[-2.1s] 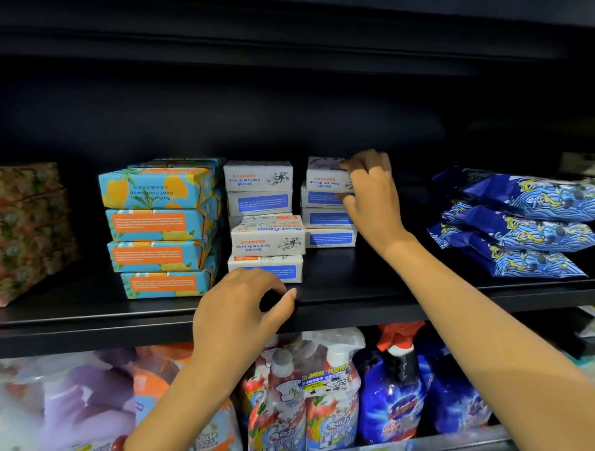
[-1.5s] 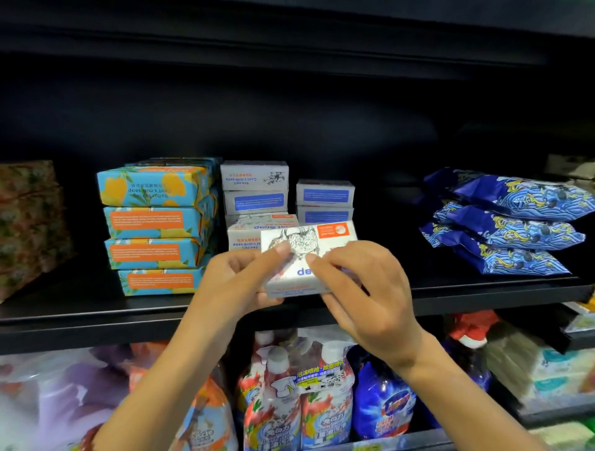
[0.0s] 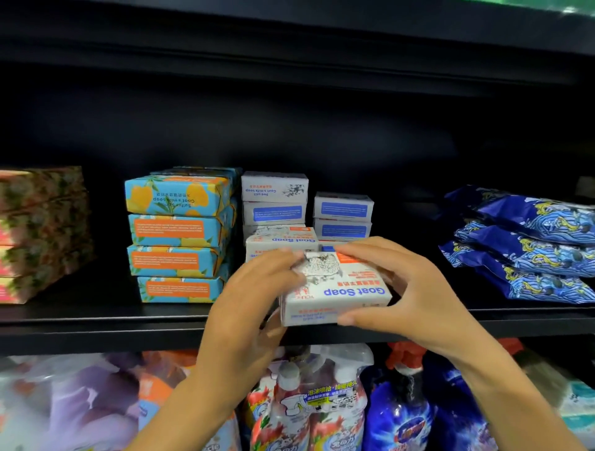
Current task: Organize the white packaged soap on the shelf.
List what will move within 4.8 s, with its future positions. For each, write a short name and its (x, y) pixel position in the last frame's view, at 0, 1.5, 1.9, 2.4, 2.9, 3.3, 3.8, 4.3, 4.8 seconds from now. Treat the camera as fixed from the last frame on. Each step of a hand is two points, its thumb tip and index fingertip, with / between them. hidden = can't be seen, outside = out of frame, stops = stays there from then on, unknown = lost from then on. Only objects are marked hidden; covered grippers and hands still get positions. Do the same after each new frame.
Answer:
white goat soap box: (333, 287) (280, 226) stops
white goat soap box: (343, 206) (351, 210) (336, 273) (313, 284) (318, 292) (321, 297) (316, 285) (288, 192) (281, 197)
left hand: (293, 271)/(297, 235) (289, 311)/(283, 318) (274, 247)/(295, 279) (314, 318)/(299, 272) (322, 293)/(323, 286) (308, 311)/(306, 273) (291, 302)/(292, 270) (274, 303)/(267, 311) (276, 302)/(269, 311)
right hand: (337, 321)/(331, 247) (364, 225)/(369, 203) (360, 281)/(368, 261) (324, 309)/(339, 231) (348, 291)/(346, 282) (333, 336)/(337, 244) (324, 316)/(328, 247) (299, 198)/(313, 167) (348, 195)/(348, 192)

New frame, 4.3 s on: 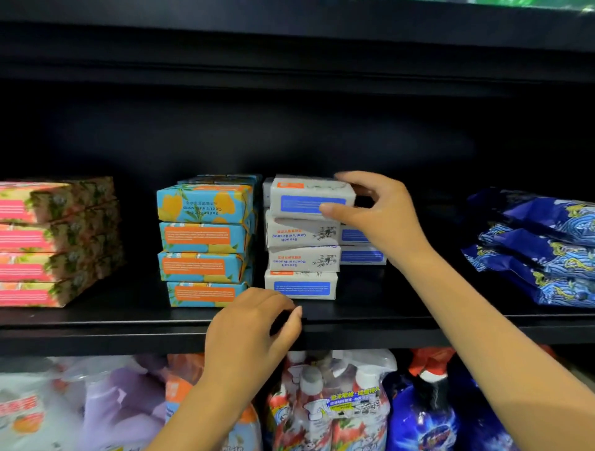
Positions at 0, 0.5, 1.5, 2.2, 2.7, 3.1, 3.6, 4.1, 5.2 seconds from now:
white goat soap box: (355, 235) (355, 235) (392, 248) (379, 299) (386, 316) (366, 307) (328, 308) (299, 311) (312, 288)
left hand: (298, 307)/(291, 315) (300, 306)/(292, 315) (324, 300)/(322, 305) (362, 318)/(342, 282) (354, 297)/(361, 298) (348, 327)/(329, 281) (273, 316)/(261, 282) (251, 324)/(245, 319) (338, 332)/(322, 322)
right hand: (321, 204)/(334, 173) (370, 200)/(369, 197) (398, 264)/(403, 239) (384, 314)/(399, 240) (394, 301)/(393, 286) (371, 324)/(375, 248) (336, 328)/(342, 266) (307, 323)/(320, 283) (357, 269)/(364, 242)

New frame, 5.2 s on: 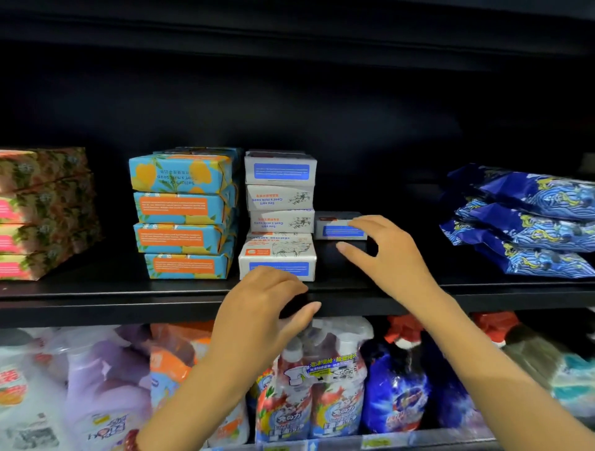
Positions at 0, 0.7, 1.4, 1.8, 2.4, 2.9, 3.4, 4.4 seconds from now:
white goat soap box: (340, 226) (352, 243) (367, 256) (369, 267) (367, 256) (376, 273) (355, 248) (349, 240)
left hand: (316, 300)/(302, 292) (328, 298)/(314, 289) (338, 247)/(330, 239) (344, 265)/(343, 227) (358, 274)/(339, 242) (334, 288)/(333, 245) (308, 301)/(294, 294) (287, 304)/(274, 292)
right hand: (337, 241)/(345, 216) (344, 262)/(345, 228) (347, 281)/(363, 222) (378, 272)/(362, 216) (354, 289)/(370, 220) (366, 294)/(367, 239) (353, 257)/(359, 227) (284, 270)/(279, 237)

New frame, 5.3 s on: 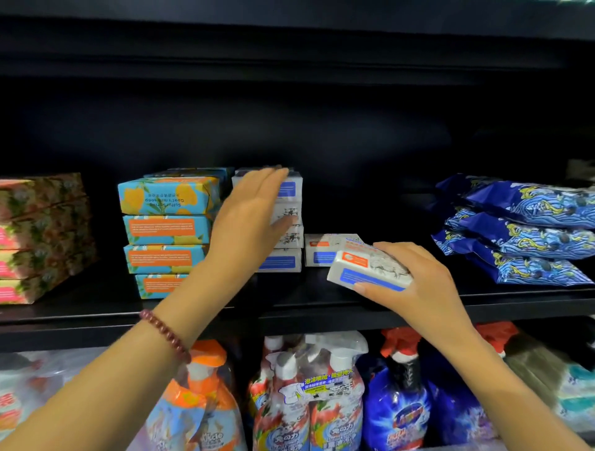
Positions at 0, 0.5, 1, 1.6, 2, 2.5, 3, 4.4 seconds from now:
white goat soap box: (284, 212) (284, 212) (284, 212) (284, 212) (284, 212) (284, 212) (284, 212) (271, 209)
white goat soap box: (277, 188) (287, 195) (276, 269) (302, 257) (365, 201) (359, 212) (354, 209) (346, 210)
white goat soap box: (370, 268) (393, 251) (335, 231) (339, 228) (345, 233) stops
left hand: (293, 212)/(281, 166) (284, 209)/(274, 178) (273, 277)/(259, 249) (302, 265)/(286, 237) (357, 219)/(351, 187) (361, 216)/(354, 179) (354, 214)/(346, 181) (279, 310)/(264, 297)
right hand: (350, 286)/(368, 243) (368, 271)/(384, 229) (325, 240)/(331, 211) (355, 246)/(362, 216) (362, 316)/(356, 281) (363, 317)/(356, 279) (362, 317)/(355, 279) (287, 224)/(288, 191)

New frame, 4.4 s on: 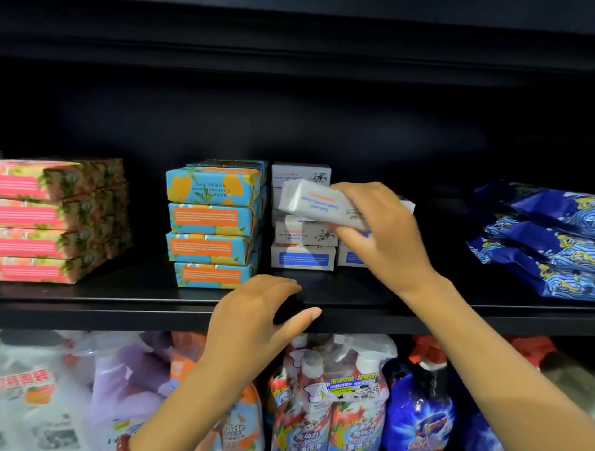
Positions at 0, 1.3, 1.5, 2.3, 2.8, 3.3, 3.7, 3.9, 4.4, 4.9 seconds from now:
white goat soap box: (323, 205) (378, 186) (379, 188) (377, 183) stops
white goat soap box: (305, 232) (335, 269) (333, 270) (383, 272) (394, 271) (396, 270) (390, 260) (389, 258) (396, 260) (396, 260)
left hand: (318, 308)/(299, 294) (324, 281)/(312, 252) (324, 283)/(309, 256) (372, 285)/(359, 259) (372, 297)/(377, 269) (361, 295)/(364, 277) (372, 261)/(370, 238) (370, 258)/(370, 240) (320, 314)/(294, 299) (315, 316)/(293, 298)
right hand: (329, 221)/(332, 188) (386, 196)/(390, 169) (384, 199)/(388, 175) (415, 219)/(419, 197) (414, 317)/(414, 281) (432, 318)/(414, 282) (422, 309)/(418, 294) (421, 311)/(417, 292) (342, 260)/(343, 233) (298, 264)/(304, 236)

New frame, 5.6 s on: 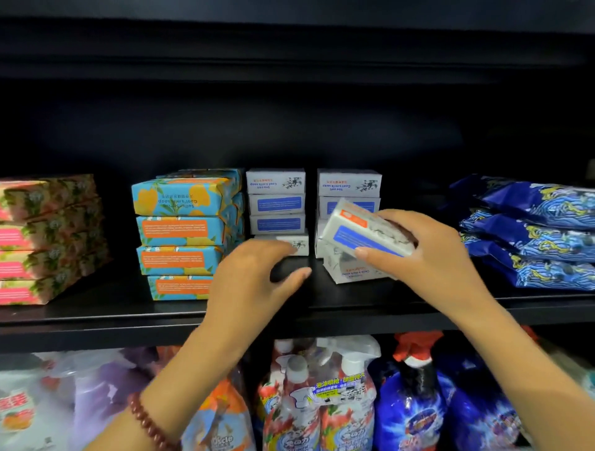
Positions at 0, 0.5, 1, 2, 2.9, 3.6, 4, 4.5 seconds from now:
white goat soap box: (368, 236) (438, 252) (423, 238) (353, 239) (357, 244) stops
white goat soap box: (275, 181) (284, 181) (290, 183) (285, 236) (355, 217) stops
left hand: (306, 268)/(291, 253) (295, 194)/(282, 155) (296, 197)/(285, 168) (297, 254)/(279, 223) (369, 248)/(360, 211) (359, 228)/(350, 202) (275, 302)/(264, 291) (255, 312)/(248, 308)
right hand: (352, 252)/(364, 219) (425, 272)/(435, 239) (411, 260)/(416, 217) (363, 261)/(359, 220) (388, 311)/(377, 279) (390, 318)/(378, 284) (312, 237)/(314, 214) (272, 223)/(269, 206)

